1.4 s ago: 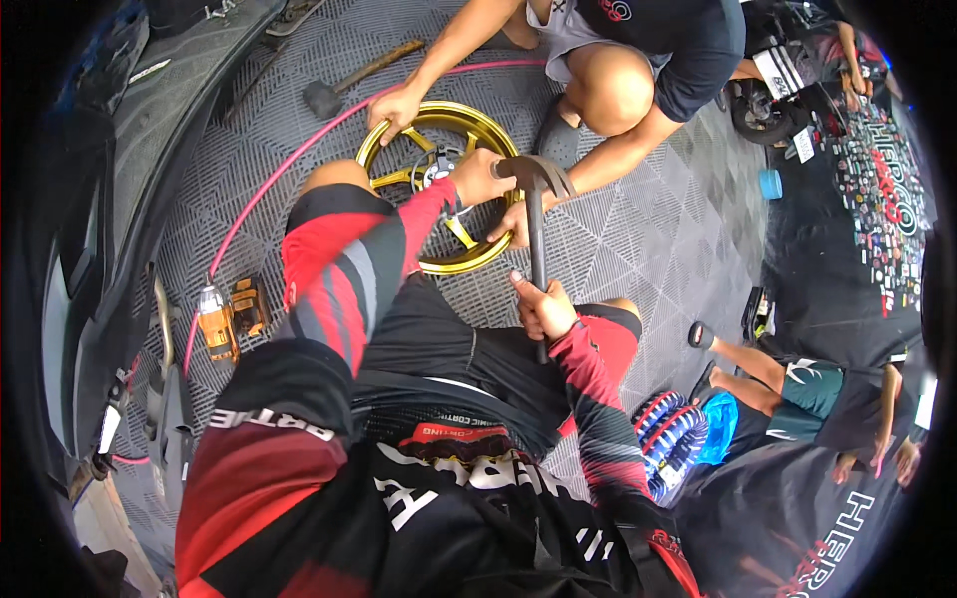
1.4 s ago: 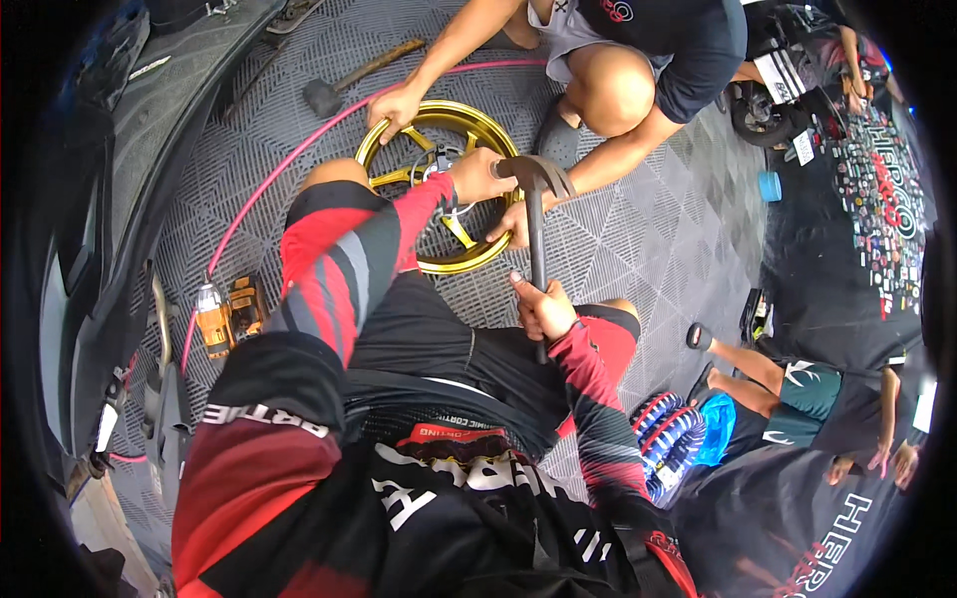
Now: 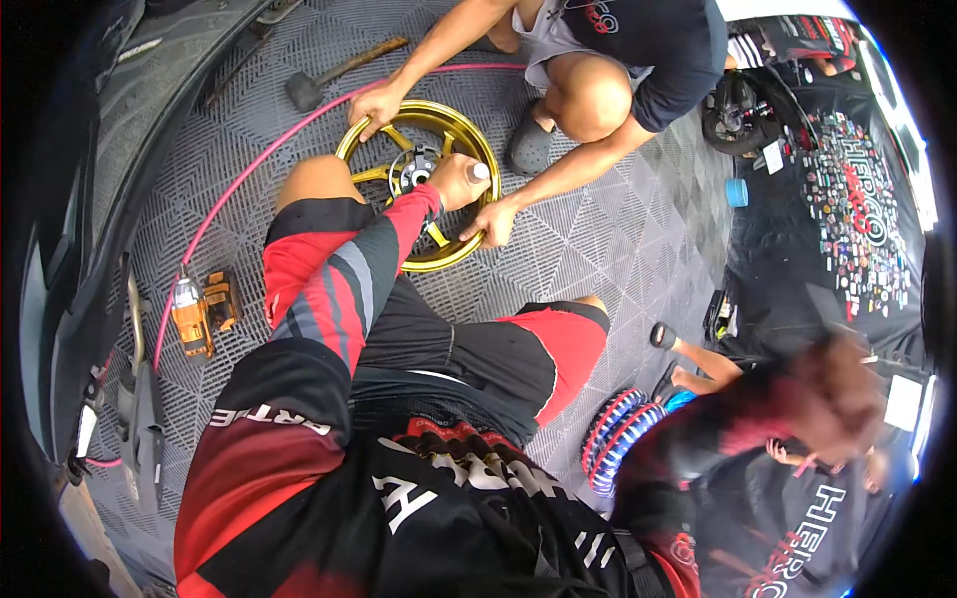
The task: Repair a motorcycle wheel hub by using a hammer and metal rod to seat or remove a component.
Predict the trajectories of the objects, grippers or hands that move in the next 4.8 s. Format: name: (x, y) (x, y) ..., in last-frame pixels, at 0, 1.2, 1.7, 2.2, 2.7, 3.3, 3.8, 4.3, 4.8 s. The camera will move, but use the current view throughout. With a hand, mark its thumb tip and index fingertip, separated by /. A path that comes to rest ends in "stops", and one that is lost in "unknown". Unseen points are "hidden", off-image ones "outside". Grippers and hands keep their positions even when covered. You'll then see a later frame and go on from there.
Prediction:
claw hammer: hidden (530, 225) (524, 230) (513, 217) (512, 220) (512, 224) (543, 244) (573, 265) (598, 309)
metal rod: (468, 175) (478, 169) (468, 172) (461, 169) (467, 167) (465, 172) (470, 171) (459, 167) (440, 145)
left hand: (488, 174)/(478, 176) (497, 165)/(489, 166) (496, 181)/(484, 178) (487, 165)/(475, 169) (485, 169)/(479, 169) (488, 164)/(479, 165) (492, 165)/(484, 165) (479, 156)/(469, 162) (472, 139)/(455, 151)
right hand: (805, 322)/(806, 323) (557, 291)/(558, 304) (508, 279)/(513, 300) (504, 274)/(513, 294) (530, 291)/(542, 301) (502, 277)/(507, 298) (570, 293)/(577, 302) (533, 318)/(535, 337) (551, 343)/(558, 365)

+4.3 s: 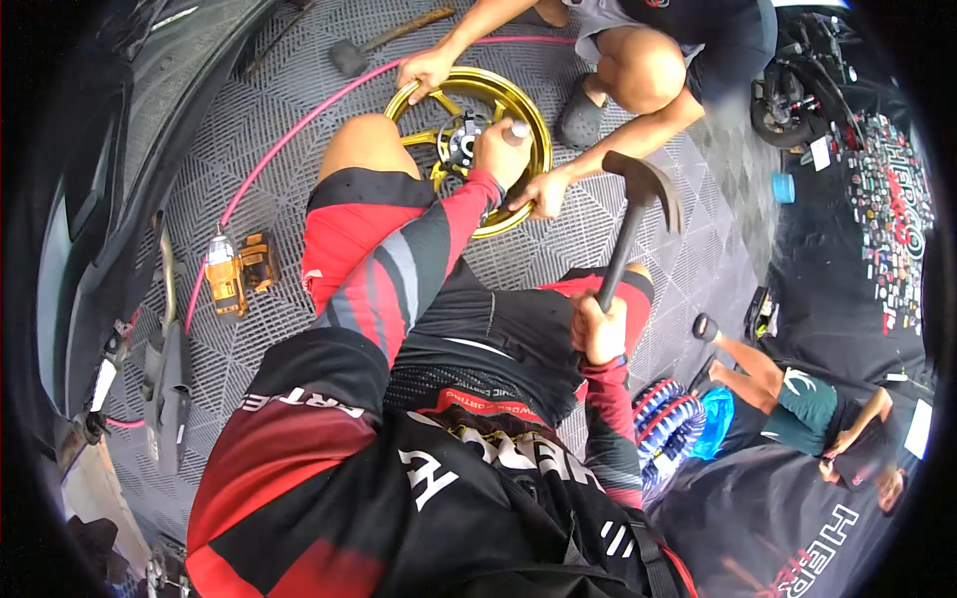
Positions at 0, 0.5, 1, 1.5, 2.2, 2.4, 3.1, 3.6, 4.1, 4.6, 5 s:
claw hammer: (627, 239) (648, 289) (652, 300) (656, 310) (650, 322) (651, 323) (660, 311) (659, 294) (649, 279) stops
metal rod: (511, 135) (492, 110) (494, 122) (497, 127) (496, 117) (490, 117) (497, 122) (504, 124) (509, 124) (511, 130) (496, 119)
left hand: (532, 125)/(522, 130) (525, 106)/(507, 118) (523, 129)/(507, 135) (521, 140)/(512, 145) (520, 112)/(499, 122) (509, 101)/(493, 115) (526, 126)/(510, 134) (531, 142)/(527, 144) (535, 140)/(513, 144) (533, 147)/(522, 147) (521, 121)/(511, 135)
right hand: (583, 292)/(584, 312) (598, 321)/(603, 344) unknown

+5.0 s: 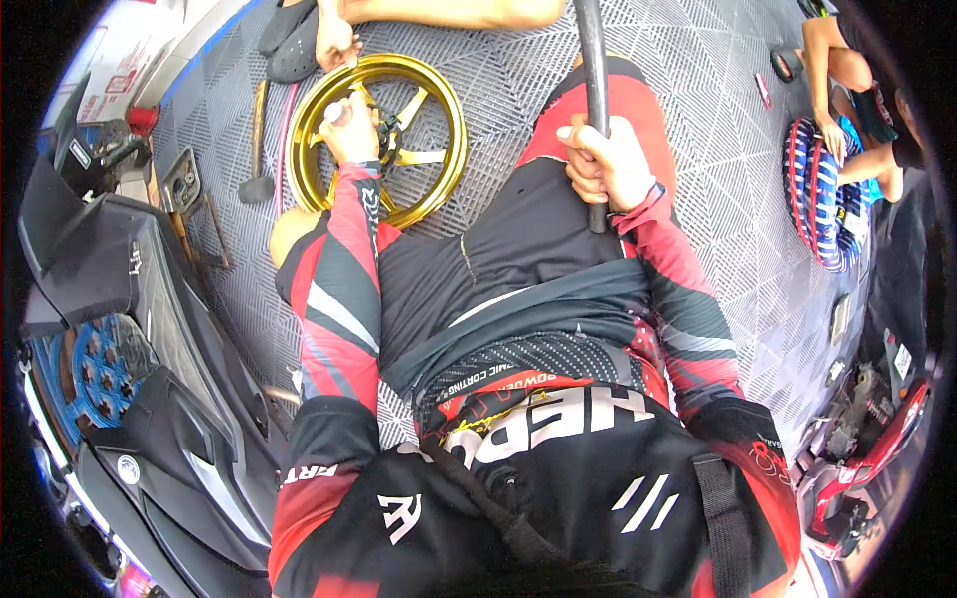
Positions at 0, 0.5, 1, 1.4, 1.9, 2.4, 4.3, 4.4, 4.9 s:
claw hammer: (595, 72) (605, 82) (619, 97) (588, 84) (608, 101) (616, 104) (457, 1) hidden (443, 50)
metal rod: (341, 115) (339, 121) (334, 123) (333, 131) (329, 130) (335, 131) (377, 97) (380, 93) (372, 91)
left hand: (358, 89)/(366, 106) (364, 93)/(359, 113) (354, 97)/(355, 116) (344, 101)/(349, 119) (363, 112)/(347, 132) (366, 111)/(354, 128) (377, 80)/(379, 87) (381, 75)/(384, 81) (373, 78)/(379, 85)
right hand: (565, 127)/(598, 148) (574, 136)/(599, 159) (584, 156)/(608, 177) (565, 159)/(585, 180) (584, 166)/(616, 188) (597, 179)/(630, 198) (431, 23)/(480, 3) unknown

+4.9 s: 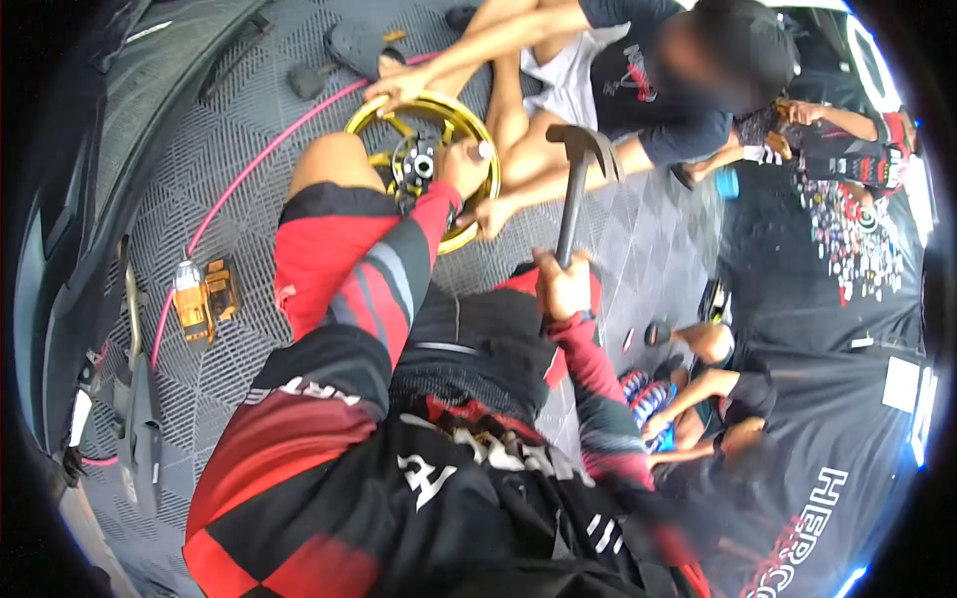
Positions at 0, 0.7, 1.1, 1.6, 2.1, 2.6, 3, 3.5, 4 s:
claw hammer: (571, 209) (845, 394) (546, 214) (527, 207) (522, 211) (710, 205) (519, 214) (771, 375) (707, 212)
right hand: (538, 253)/(537, 279) (756, 273)/(742, 283) (523, 255)/(530, 280) (519, 249)/(529, 273) (569, 249)/(573, 260) (638, 239)/(640, 272) (502, 260)/(505, 276) (695, 275)/(675, 295) (637, 242)/(631, 260)

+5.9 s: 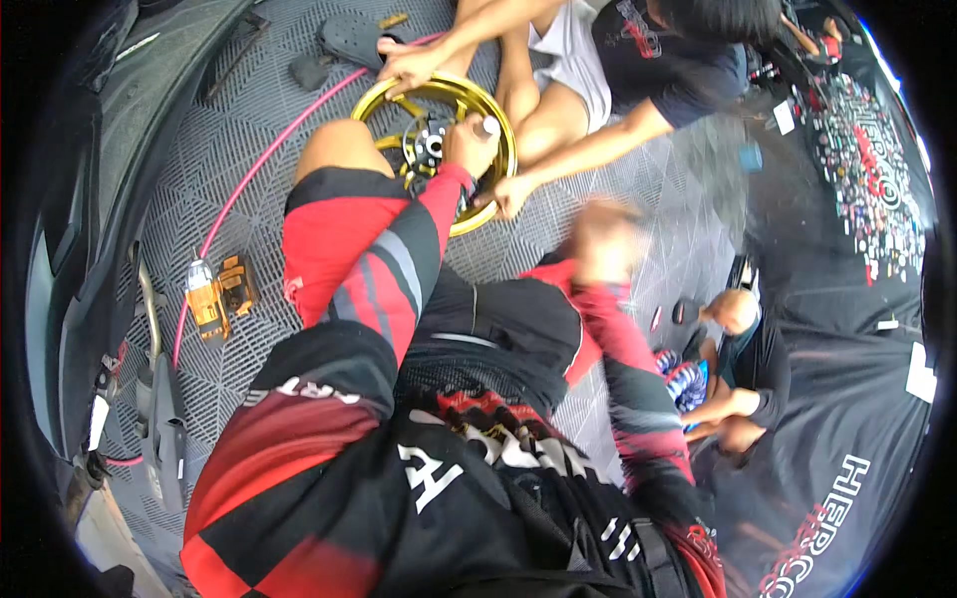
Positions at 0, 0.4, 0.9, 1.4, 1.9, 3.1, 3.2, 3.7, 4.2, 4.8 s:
claw hammer: hidden (568, 228) (602, 305) hidden hidden (510, 329) (510, 329) (510, 329) hidden hidden
metal rod: (483, 130) (470, 137) (457, 129) (447, 129) (424, 113) (415, 84) (425, 82) hidden hidden (487, 101)
left hand: (491, 124)/(479, 129) (487, 131)/(476, 133) (487, 134)/(477, 138) (473, 113)/(459, 134) (456, 93)/(447, 106) (376, 140)/(364, 132) (370, 142)/(357, 133) (361, 147)/(344, 135) (464, 182)/(435, 169) (502, 100)/(486, 90)
right hand: (622, 242)/(619, 254) (541, 278)/(550, 302) (578, 313)/(579, 328) (515, 146)/(520, 152) (551, 265)/(554, 263) (438, 87)/(436, 100) (433, 85)/(426, 96) (419, 98)/(414, 107) (434, 130)/(452, 122) (543, 152)/(546, 133)

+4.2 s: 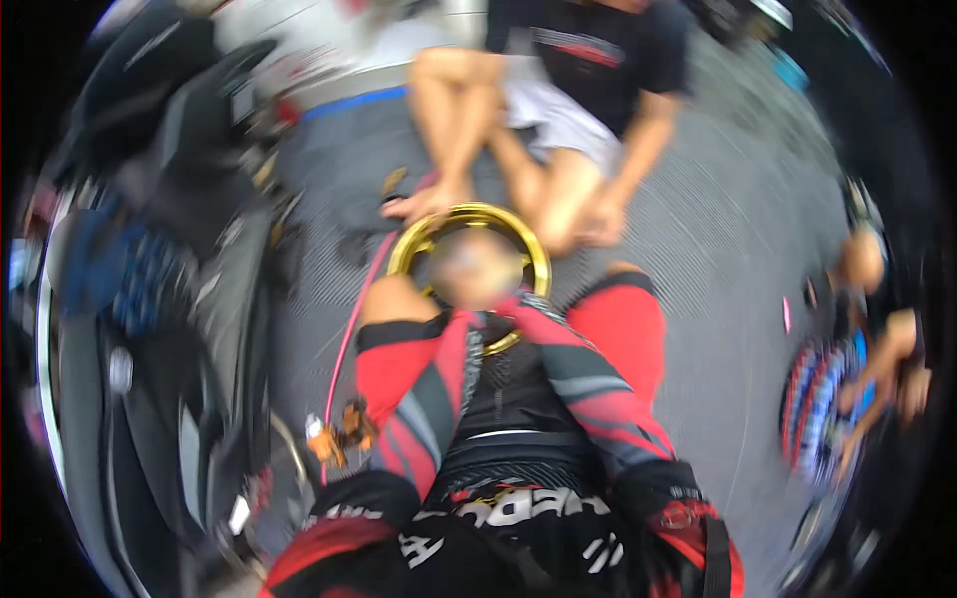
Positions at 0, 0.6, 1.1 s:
metal rod: hidden (466, 224) (377, 295)
left hand: (491, 299)/(467, 296) (474, 217)/(460, 214) (373, 312)/(368, 304)
right hand: (445, 267)/(461, 250) (537, 241)/(535, 218) (634, 304)/(636, 294)

